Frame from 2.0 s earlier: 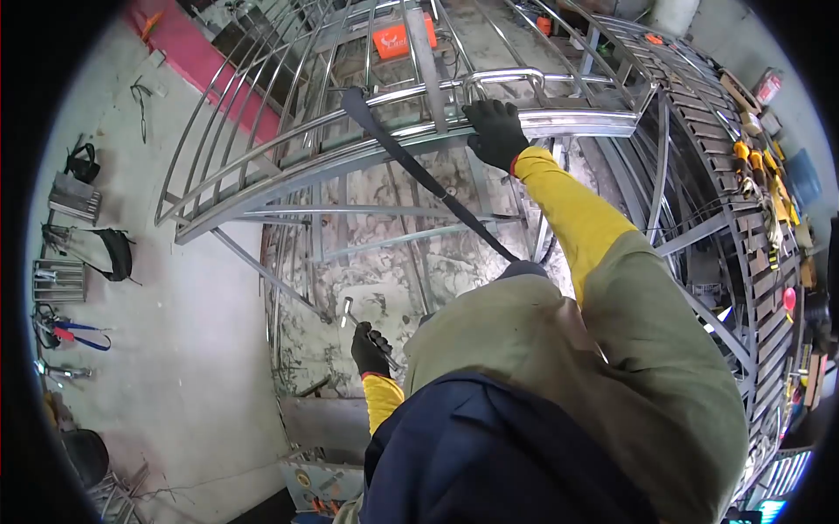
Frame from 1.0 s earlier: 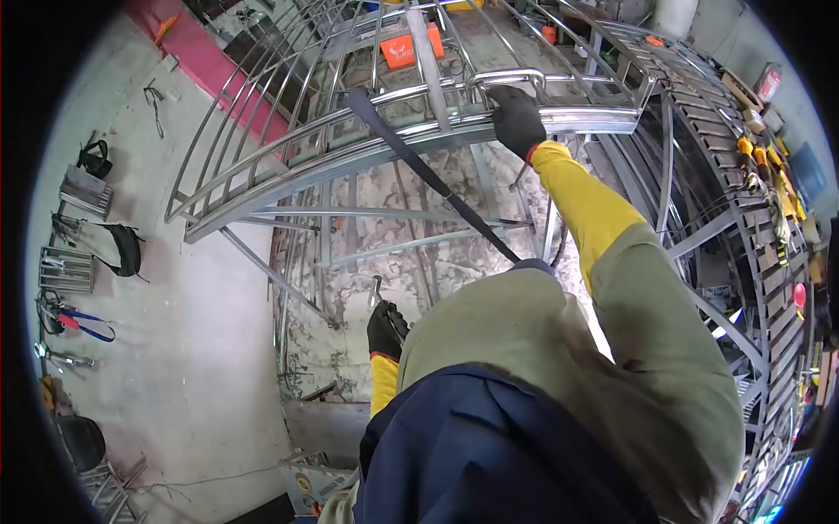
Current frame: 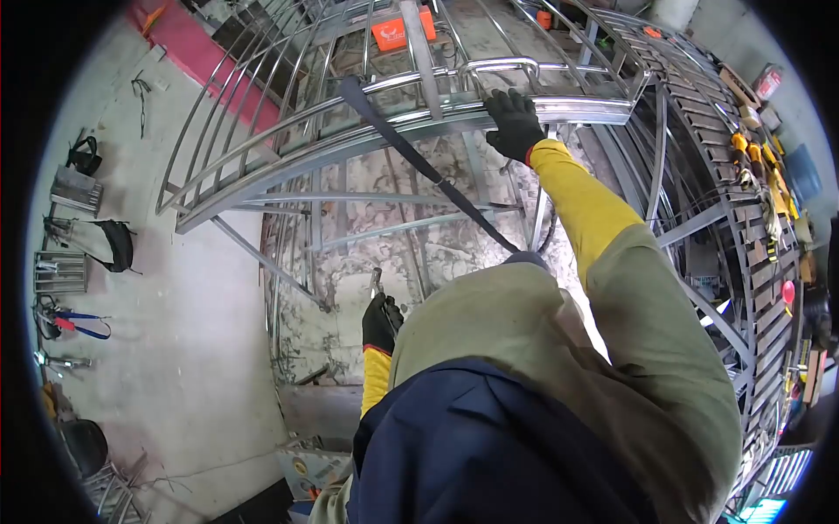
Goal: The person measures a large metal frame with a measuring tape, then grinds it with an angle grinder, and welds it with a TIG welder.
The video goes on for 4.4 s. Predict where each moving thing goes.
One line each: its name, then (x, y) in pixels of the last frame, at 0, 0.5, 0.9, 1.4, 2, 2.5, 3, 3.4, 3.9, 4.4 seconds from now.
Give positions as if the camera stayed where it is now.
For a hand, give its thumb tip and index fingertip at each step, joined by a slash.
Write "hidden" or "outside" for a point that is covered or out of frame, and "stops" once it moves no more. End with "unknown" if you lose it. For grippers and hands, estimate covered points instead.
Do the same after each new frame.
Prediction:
small steel hammer: (379, 290) (380, 287) (381, 292) (390, 314) (415, 290) (645, 254) (763, 287) (776, 266) (761, 261) (761, 261)
yellow and black tape measure: (771, 246) (771, 246) (771, 246) (771, 246) (771, 246) (771, 246) (778, 248) (779, 249) (718, 222) (710, 159)
left hand: (382, 293)/(387, 301) (381, 294)/(388, 301) (384, 299)/(391, 306) (386, 311)/(394, 318) (424, 302)/(419, 313) (640, 261)/(633, 254) (754, 277)/(754, 271) (766, 255)/(769, 246) (724, 207)/(717, 193) (523, 87)/(517, 84)
right hand: (491, 134)/(487, 98) (491, 135)/(486, 98) (484, 125)/(484, 96) (467, 144)/(461, 102) (471, 206)/(471, 183) (668, 233)/(658, 239) (778, 250)/(787, 249) (775, 246)/(780, 241) (724, 224)/(711, 189) (704, 180)/(689, 175)

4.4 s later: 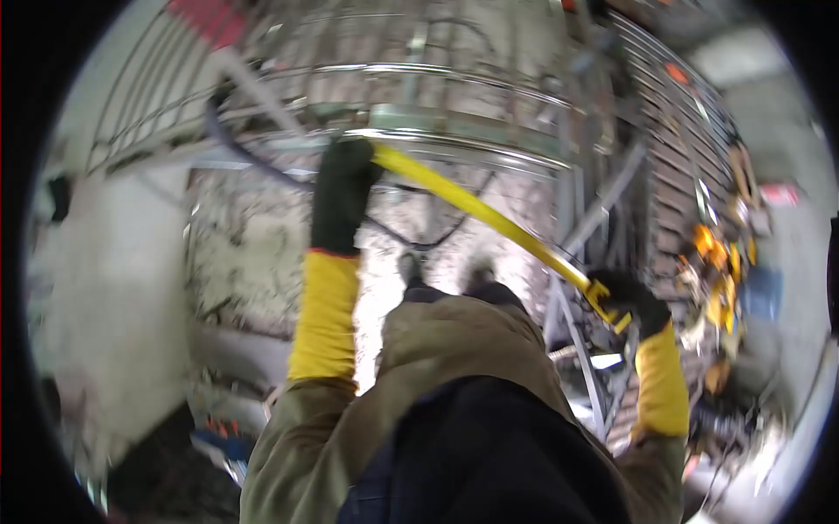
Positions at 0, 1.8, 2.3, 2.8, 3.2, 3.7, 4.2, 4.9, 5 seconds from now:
yellow and black tape measure: (608, 305) (640, 190) (608, 172) (616, 163) (610, 156) (609, 157) (588, 181) (598, 176) (597, 174)
left hand: (373, 153)/(374, 141) (349, 121)/(330, 112) (325, 104)/(333, 109) (326, 96)/(332, 101) (299, 92)/(313, 84) (321, 95)/(327, 94) (328, 126)/(335, 138) (335, 121)/(339, 135) (320, 114)/(329, 125)
right hand: (598, 307)/(586, 287) (641, 184)/(651, 177) (616, 174)/(628, 168) (625, 187)/(630, 181) (624, 183)/(626, 179) (619, 179)/(624, 176) (585, 186)/(591, 180) stops

